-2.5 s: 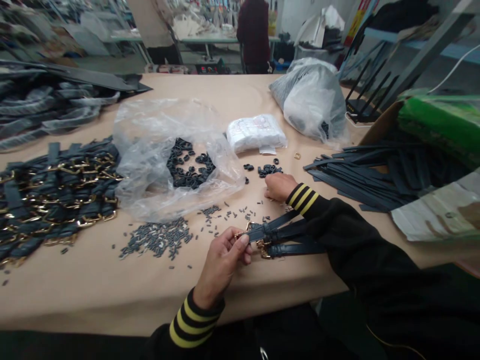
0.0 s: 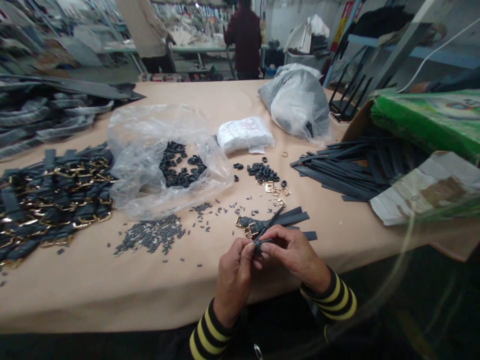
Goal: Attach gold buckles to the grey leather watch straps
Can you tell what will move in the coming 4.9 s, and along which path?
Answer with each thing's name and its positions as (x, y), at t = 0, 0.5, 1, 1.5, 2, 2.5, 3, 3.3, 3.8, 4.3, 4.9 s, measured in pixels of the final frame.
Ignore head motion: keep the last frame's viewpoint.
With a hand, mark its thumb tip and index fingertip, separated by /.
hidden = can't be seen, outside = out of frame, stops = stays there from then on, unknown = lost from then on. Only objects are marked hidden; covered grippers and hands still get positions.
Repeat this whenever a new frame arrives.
grey leather strap with gold buckle: (264, 233) (260, 246) (264, 254) (263, 252) (265, 247) (264, 243) (264, 246) (264, 247) (265, 239) (268, 232) (277, 213)
small dark keeper loop: (258, 245) (260, 246) (268, 254) (264, 252) (266, 247) (266, 243) (267, 246) (267, 248) (266, 239) (263, 228) (261, 217)
left hand: (253, 245)/(258, 252) (257, 248)/(256, 252) (259, 250)/(255, 258) (257, 246)/(254, 257) (263, 245)/(259, 248) (262, 241)/(258, 246) (265, 247)/(262, 257) (263, 250)/(260, 267) (269, 245)/(263, 256) (267, 232)/(263, 243) (253, 219)/(249, 216)
right hand: (260, 248)/(259, 245) (268, 245)/(257, 240) (274, 260)/(281, 274) (267, 256)/(276, 267) (268, 256)/(270, 265) (267, 252)/(270, 261) (270, 254)/(270, 265) (269, 257)/(279, 268) (273, 251)/(276, 257) (271, 241)/(280, 250) (323, 179)/(322, 177)

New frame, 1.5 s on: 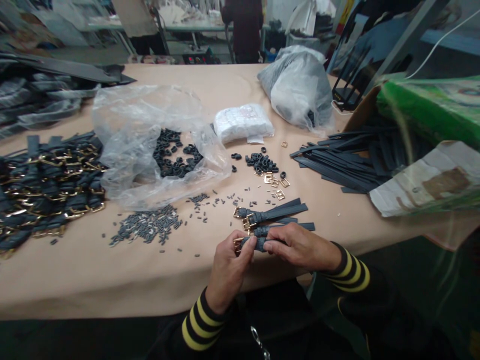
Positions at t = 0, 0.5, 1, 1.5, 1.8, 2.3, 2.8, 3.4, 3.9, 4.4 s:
grey leather strap with gold buckle: (260, 243) (262, 238) (261, 234) (261, 237) (261, 238) (262, 230) (266, 223) (274, 205) (276, 210) (276, 210)
grey leather strap: hidden hidden hidden hidden hidden hidden hidden (318, 164) (296, 206) (280, 251)
small dark keeper loop: (262, 243) (263, 238) (263, 234) (264, 237) (264, 239) (264, 230) (261, 219) (258, 208) stops
left hand: (255, 237)/(252, 248) (260, 236)/(257, 239) (260, 233)/(255, 237) (262, 238)/(259, 247) (260, 241)/(257, 257) (266, 236)/(261, 247) (264, 223)/(260, 234) (251, 210)/(246, 208) (279, 245)/(280, 225) (265, 243)/(262, 258)
right hand: (264, 247)/(273, 257) (265, 247)/(268, 256) (265, 243)/(267, 252) (267, 245)/(267, 255) (267, 248)/(276, 258) (270, 242)/(273, 247) (269, 232)/(278, 241) (322, 171)/(322, 168) (298, 196)/(299, 199) (287, 261)/(283, 254)

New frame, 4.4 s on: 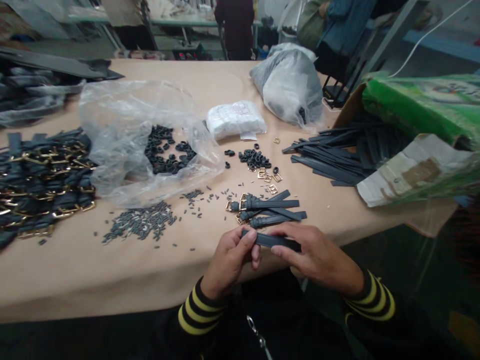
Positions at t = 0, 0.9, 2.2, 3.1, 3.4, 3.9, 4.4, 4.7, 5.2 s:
grey leather strap: (271, 241) (249, 233) (273, 220) (253, 221) (256, 225) (253, 228) (247, 232) (260, 228) (308, 201)
small dark keeper loop: (227, 165) (227, 165) (226, 163) (248, 221) (256, 225) (253, 230) (248, 232) (252, 226) hidden
left hand: (257, 233)/(255, 248) (245, 238)/(248, 235) (226, 166)/(229, 170) (247, 221)/(247, 221) (251, 234)/(256, 224) (251, 233)/(252, 240) (257, 236)/(254, 242) (250, 221)/(251, 232) (276, 186)/(280, 186)
right hand: (277, 249)/(274, 243) (246, 244)/(245, 248) (259, 204)/(259, 214) (258, 224)/(263, 236) (256, 227)/(262, 244) (255, 225)/(261, 238) (247, 232)/(244, 227) (255, 231)/(256, 235) (303, 190)/(300, 197)

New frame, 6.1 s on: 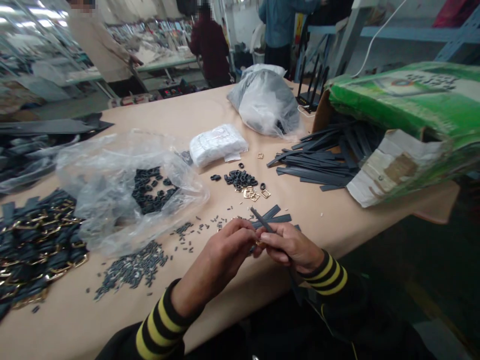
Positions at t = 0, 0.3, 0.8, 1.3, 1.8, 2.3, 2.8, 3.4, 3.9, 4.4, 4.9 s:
grey leather strap: (279, 250) (272, 261) (257, 246) (251, 262) (253, 250) (251, 265) (243, 263) (239, 263) (243, 262) (241, 263) (237, 264)
gold buckle: (253, 246) (252, 260) (245, 254) (236, 252) (241, 259) (241, 258) (254, 266) (248, 265) (253, 263) (254, 267) (252, 269)
left hand: (250, 244)/(262, 244) (243, 262)/(258, 259) (242, 258)/(245, 259) (232, 256)/(233, 252) (233, 264)/(237, 262) (234, 267)/(238, 261) (248, 263)/(247, 265) (241, 268)/(246, 264) (249, 267)/(249, 263) (249, 266)/(249, 254) (248, 265)/(250, 259)
right hand: (261, 234)/(258, 238) (253, 262)/(258, 266) (247, 260)/(253, 262) (256, 268)/(257, 273) (259, 255)/(259, 258) (256, 267)/(251, 270) (254, 271)/(255, 269) (251, 272)/(246, 275) (252, 265)/(255, 269) (251, 274)/(253, 262) (248, 277)/(253, 264)

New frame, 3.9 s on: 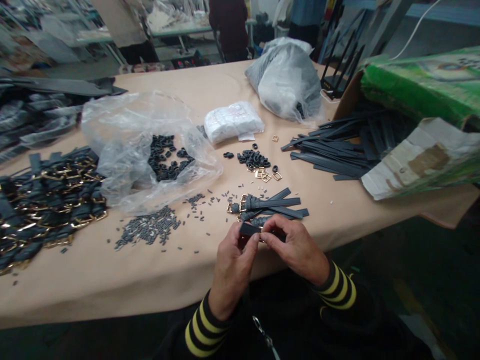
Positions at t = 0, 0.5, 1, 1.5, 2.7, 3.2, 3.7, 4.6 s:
grey leather strap: (253, 231) (252, 231) (248, 232) (253, 231) (257, 232) hidden hidden (251, 217)
gold buckle: (260, 235) (261, 239) (258, 240) (257, 239) (242, 230) hidden hidden (232, 231)
small dark keeper loop: (275, 169) (275, 169) (275, 169) (275, 169) (275, 169) (269, 171) (272, 171) (252, 223)
left hand: (259, 236)/(259, 233) (259, 234)/(259, 225) (258, 234)/(260, 229) (249, 241)/(259, 237) (252, 228)/(252, 233) unknown
right hand: (262, 234)/(264, 238) (261, 241)/(263, 232) (259, 243)/(263, 233) (260, 235)/(263, 233) (258, 237)/(256, 235) (272, 165)/(275, 170) (272, 171)/(270, 175) (256, 222)/(248, 221)

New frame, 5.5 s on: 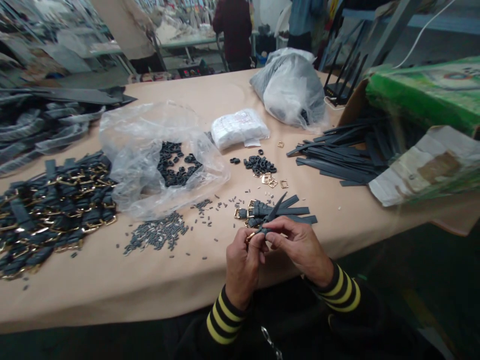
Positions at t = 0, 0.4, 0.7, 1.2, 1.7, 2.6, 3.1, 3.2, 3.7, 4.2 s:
grey leather strap: (269, 220) (267, 225) (269, 231) (274, 252) (272, 254) (271, 209) (271, 203) stops
grey leather strap: hidden hidden hidden hidden hidden (315, 156) (312, 157) (307, 162) (279, 261) (277, 268)
gold buckle: (251, 236) (255, 239) (248, 243) (253, 253) (254, 255) (244, 213) (243, 205) stops
small dark keeper loop: (264, 231) (263, 236) (265, 236) (281, 253) (276, 254) (261, 207) (255, 203) stops
left hand: (261, 234)/(262, 241) (266, 239)/(264, 234) (264, 243)/(262, 241) (273, 252)/(268, 258) (272, 254)/(270, 260) (260, 212)/(260, 211) (250, 201)/(247, 195) (252, 203)/(250, 197) (245, 225)/(247, 242) (242, 227)/(246, 237)
right hand: (268, 235)/(264, 229) (263, 240)/(264, 236) (273, 239)/(262, 238) (288, 258)/(296, 268) unknown

